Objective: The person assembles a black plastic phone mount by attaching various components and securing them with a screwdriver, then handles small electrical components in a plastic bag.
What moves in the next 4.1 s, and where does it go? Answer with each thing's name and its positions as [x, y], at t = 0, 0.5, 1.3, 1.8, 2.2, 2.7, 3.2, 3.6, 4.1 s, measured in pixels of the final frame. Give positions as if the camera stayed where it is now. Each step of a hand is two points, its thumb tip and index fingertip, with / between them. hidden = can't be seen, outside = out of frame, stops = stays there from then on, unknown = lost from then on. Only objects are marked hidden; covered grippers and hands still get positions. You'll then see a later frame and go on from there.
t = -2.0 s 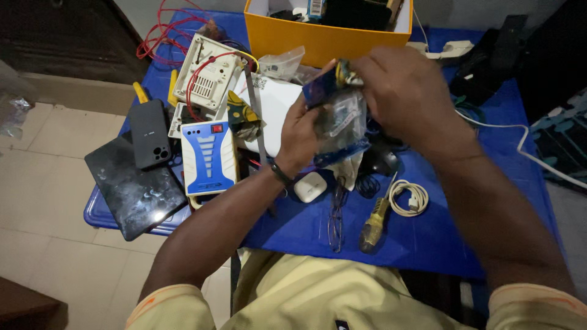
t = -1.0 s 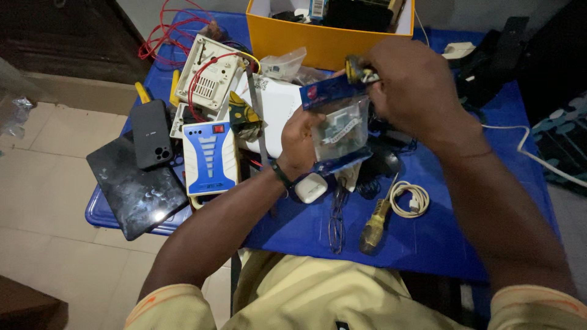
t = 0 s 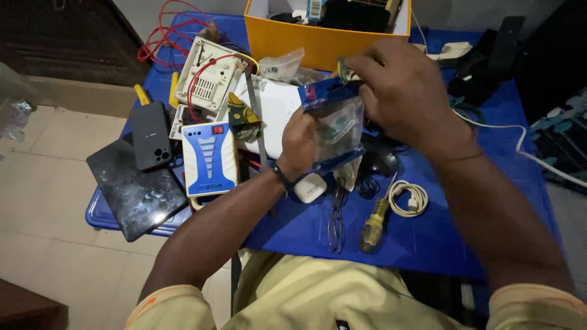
white wall socket in clear and blue plastic packet: [336, 124] [335, 152] [327, 118] [325, 117] [329, 125] [329, 129] stops
small yellow and green patterned cloth: [347, 71] [310, 120] [345, 101] [343, 101] [331, 109] [327, 115] [325, 117] stops
left hand: [318, 121]/[329, 106] [320, 131]/[330, 118] [300, 105]/[310, 96] [296, 97]/[311, 90] [304, 98]/[322, 93] [303, 97]/[317, 89] [300, 93]/[317, 89] [300, 95]/[316, 88] [300, 94]/[321, 84]
right hand: [362, 85]/[351, 62] [332, 132]/[311, 115] [350, 111]/[350, 88] [350, 112]/[350, 90] [340, 120]/[331, 95] [340, 124]/[326, 104] [340, 129]/[322, 108] stops

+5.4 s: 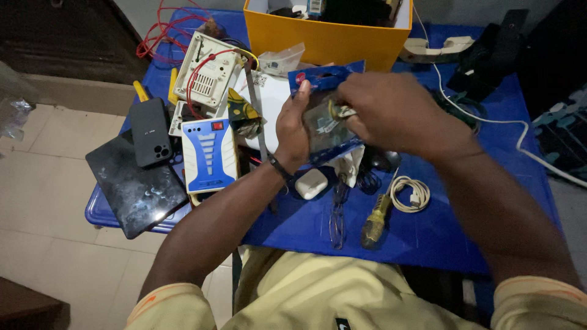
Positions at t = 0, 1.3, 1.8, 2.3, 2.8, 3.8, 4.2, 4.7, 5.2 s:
white wall socket in clear and blue plastic packet: [327, 115] [329, 129] [332, 123] [328, 118] [326, 107] [350, 103] [357, 90] [354, 82] [356, 69]
small yellow and green patterned cloth: [341, 109] [323, 123] [332, 112] [323, 122] [320, 130] [349, 96] [355, 78] [363, 74] [380, 53]
left hand: [301, 87]/[324, 79] [309, 86]/[322, 92] [309, 92]/[326, 84] [306, 89]/[323, 88] [304, 91]/[322, 87] [333, 68]/[345, 65] [338, 48]/[355, 48] [341, 34]/[358, 37] [331, 17]/[354, 24]
right hand: [354, 120]/[351, 104] [340, 128]/[324, 114] [345, 118]/[333, 101] [342, 124]/[328, 113] [337, 132]/[319, 115] [367, 101]/[352, 82] [373, 85]/[361, 69] [372, 81]/[363, 59] [386, 65]/[385, 46]

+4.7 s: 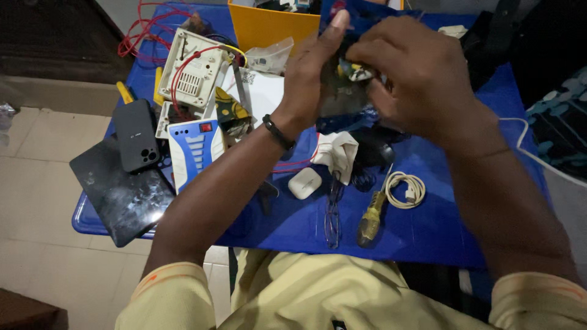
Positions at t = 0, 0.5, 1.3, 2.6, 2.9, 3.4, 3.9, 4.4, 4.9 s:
white wall socket in clear and blue plastic packet: [347, 78] [348, 64] [321, 57] [324, 108] [324, 110] [315, 109] [324, 107] [318, 98] [315, 91]
small yellow and green patterned cloth: [355, 71] [372, 47] [345, 84] [328, 86] [320, 90] [317, 99] [328, 75] [315, 145] [318, 123]
left hand: [331, 27]/[349, 30] [320, 10]/[344, 16] [277, 18]/[302, 10] [301, 66]/[330, 72] [304, 69]/[315, 65] [301, 73]/[324, 68] [311, 81]/[326, 71] [308, 81]/[323, 66] [301, 79]/[323, 75]
right hand: [364, 77]/[354, 54] [379, 60]/[377, 40] [361, 96]/[347, 76] [335, 92]/[334, 72] [326, 97]/[325, 76] [327, 108]/[316, 85] [347, 82]/[337, 63] [331, 152]/[315, 134] [334, 125]/[324, 107]

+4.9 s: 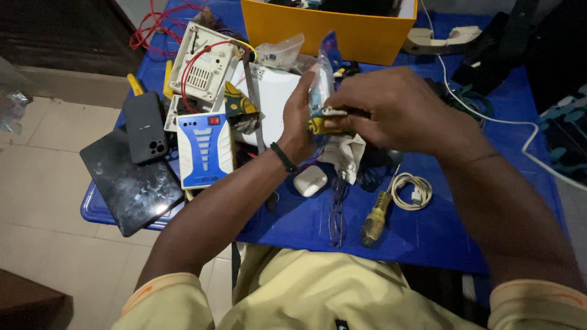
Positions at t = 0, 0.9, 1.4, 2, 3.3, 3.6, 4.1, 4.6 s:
white wall socket in clear and blue plastic packet: [322, 89] [332, 101] [334, 101] [339, 100] [340, 106] [340, 102] [334, 102] [321, 88]
small yellow and green patterned cloth: [324, 121] [328, 87] [331, 88] [348, 71] [339, 76] [355, 67] [338, 95] [329, 127]
left hand: [308, 76]/[330, 73] [299, 74]/[330, 80] [296, 73]/[337, 66] [318, 88]/[346, 86] [326, 95]/[342, 85] [328, 101]/[343, 84] [318, 98]/[334, 79] [304, 83]/[318, 80]
right hand: [340, 123]/[331, 105] [341, 89]/[337, 67] [341, 96]/[334, 73] [351, 73]/[346, 59] [349, 80]/[345, 63] [361, 74]/[356, 56] [351, 101]/[341, 84] [350, 132]/[327, 115]

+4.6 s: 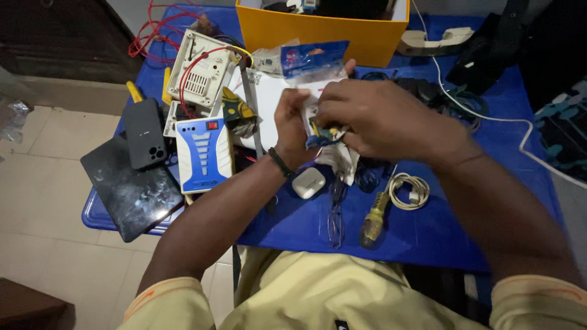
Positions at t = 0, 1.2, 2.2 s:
white wall socket in clear and blue plastic packet: [317, 92] [330, 96] [328, 96]
left hand: [301, 87]/[314, 84] [301, 90]/[329, 73] [305, 92]/[329, 73]
right hand: [346, 134]/[323, 118] [351, 233]/[333, 217] [362, 147]/[356, 137]

